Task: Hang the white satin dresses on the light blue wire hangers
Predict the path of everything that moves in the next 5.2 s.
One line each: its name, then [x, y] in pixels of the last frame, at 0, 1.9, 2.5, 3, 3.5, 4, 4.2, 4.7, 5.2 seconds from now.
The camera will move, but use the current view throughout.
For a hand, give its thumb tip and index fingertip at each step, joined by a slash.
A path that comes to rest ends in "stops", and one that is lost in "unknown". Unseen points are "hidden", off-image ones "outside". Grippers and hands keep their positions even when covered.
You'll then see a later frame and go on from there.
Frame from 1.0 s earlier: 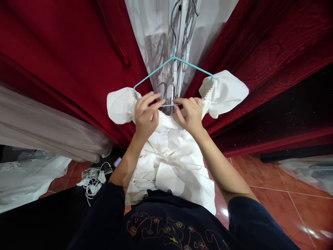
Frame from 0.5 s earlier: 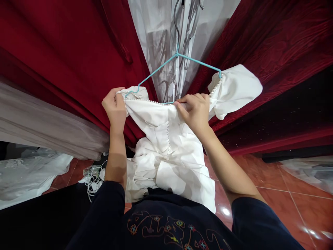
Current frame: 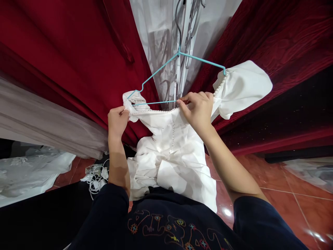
left hand: [127, 112]/[127, 116] [163, 104]/[164, 105] [162, 107]/[167, 106] [143, 113]/[143, 114] [112, 78]/[113, 85] [142, 90]/[147, 86] [170, 103]/[179, 101] [168, 105]/[180, 103] [164, 106]/[175, 105]
right hand: [177, 100]/[182, 104] [262, 82]/[253, 88] [188, 99]/[183, 101] [191, 100]/[187, 101] [191, 101]/[187, 103] [191, 101]/[187, 103] [192, 101]/[186, 102] [265, 88]/[272, 94] [238, 58]/[245, 59]

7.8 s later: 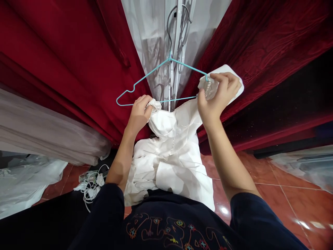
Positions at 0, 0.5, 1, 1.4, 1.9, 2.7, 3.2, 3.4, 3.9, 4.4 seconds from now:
left hand: [149, 107]/[152, 108] [144, 108]/[151, 108] [147, 112]/[152, 111] [122, 111]/[117, 109] [131, 70]/[126, 69] [161, 107]/[171, 105] [158, 108]/[167, 107] [157, 108]/[166, 108] [151, 105]/[151, 95] [116, 97]/[121, 93]
right hand: [200, 90]/[203, 79] [234, 91]/[227, 86] [182, 103]/[177, 103] [186, 104]/[181, 105] [186, 106]/[180, 107] [219, 106]/[218, 103] [214, 67]/[222, 60] [213, 68]/[220, 59] [174, 109]/[168, 106] [175, 106]/[171, 106]

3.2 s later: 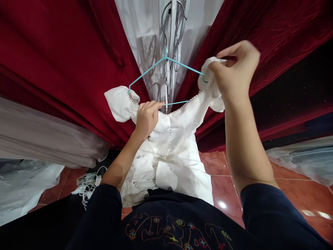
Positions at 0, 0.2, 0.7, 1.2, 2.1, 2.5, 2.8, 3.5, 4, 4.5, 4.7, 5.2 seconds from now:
left hand: [156, 108]/[165, 107] [155, 108]/[163, 108] [149, 106]/[148, 96] [112, 97]/[118, 93] [149, 109]/[158, 106] [148, 108]/[157, 105] [153, 107]/[162, 104] [123, 114]/[119, 113] [121, 79]/[120, 80] [126, 74]/[119, 73] [135, 78]/[127, 71] [163, 107]/[172, 107]
right hand: [210, 66]/[218, 59] [209, 67]/[216, 58] [171, 109]/[166, 106] [173, 106]/[168, 106] [195, 91]/[201, 82] [240, 80]/[234, 78] [203, 111]/[196, 107] [189, 102]/[185, 104] [189, 103]/[184, 105] [185, 104]/[181, 107] [188, 103]/[184, 105] [210, 108]/[208, 102]

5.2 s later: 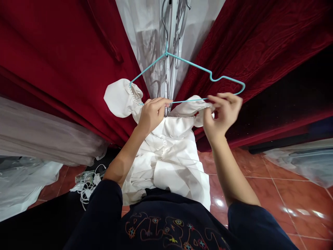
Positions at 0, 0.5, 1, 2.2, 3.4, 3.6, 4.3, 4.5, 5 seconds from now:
left hand: [162, 105]/[171, 105] [161, 106]/[171, 106] [160, 107]/[170, 105] [135, 113]/[141, 111] [153, 106]/[161, 102] [154, 110]/[159, 105] [126, 79]/[123, 70] [131, 80]/[127, 73] [157, 108]/[165, 103]
right hand: [211, 107]/[209, 101] [224, 71]/[228, 72] [183, 102]/[179, 97] [168, 104]/[167, 103] [198, 103]/[192, 99] [185, 101]/[180, 102] stops

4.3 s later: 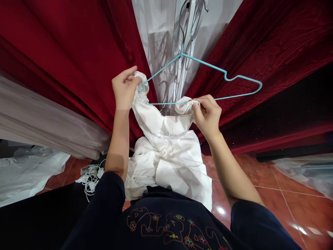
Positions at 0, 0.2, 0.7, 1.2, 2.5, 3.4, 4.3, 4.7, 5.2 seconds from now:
left hand: [137, 77]/[134, 69] [142, 78]/[139, 72] [164, 106]/[173, 103] [164, 105]/[174, 104] [128, 87]/[134, 84] [156, 101]/[160, 100] [160, 104]/[167, 102] [151, 110]/[155, 107] [119, 79]/[116, 80]
right hand: [195, 103]/[190, 105] [195, 102]/[190, 105] [194, 101]/[190, 104] [261, 93]/[261, 95] [177, 106]/[173, 104] [186, 106]/[182, 98] [217, 114]/[213, 110] [195, 102]/[190, 103] [196, 103]/[191, 104]

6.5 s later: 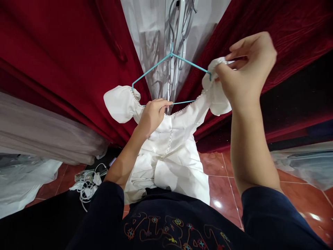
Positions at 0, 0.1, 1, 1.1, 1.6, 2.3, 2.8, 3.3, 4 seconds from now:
left hand: [162, 107]/[173, 107] [161, 107]/[172, 107] [125, 87]/[132, 86] [131, 90]/[134, 85] [108, 95]/[111, 94] [149, 110]/[157, 106] [146, 107]/[154, 107] [152, 108]/[159, 106] [112, 85]/[109, 80]
right hand: [214, 67]/[230, 53] [208, 65]/[225, 51] [175, 109]/[168, 105] [176, 109]/[168, 105] [177, 110]/[168, 106] [200, 94]/[209, 87] [252, 80]/[251, 81] [193, 104]/[186, 102] [194, 105]/[189, 104]

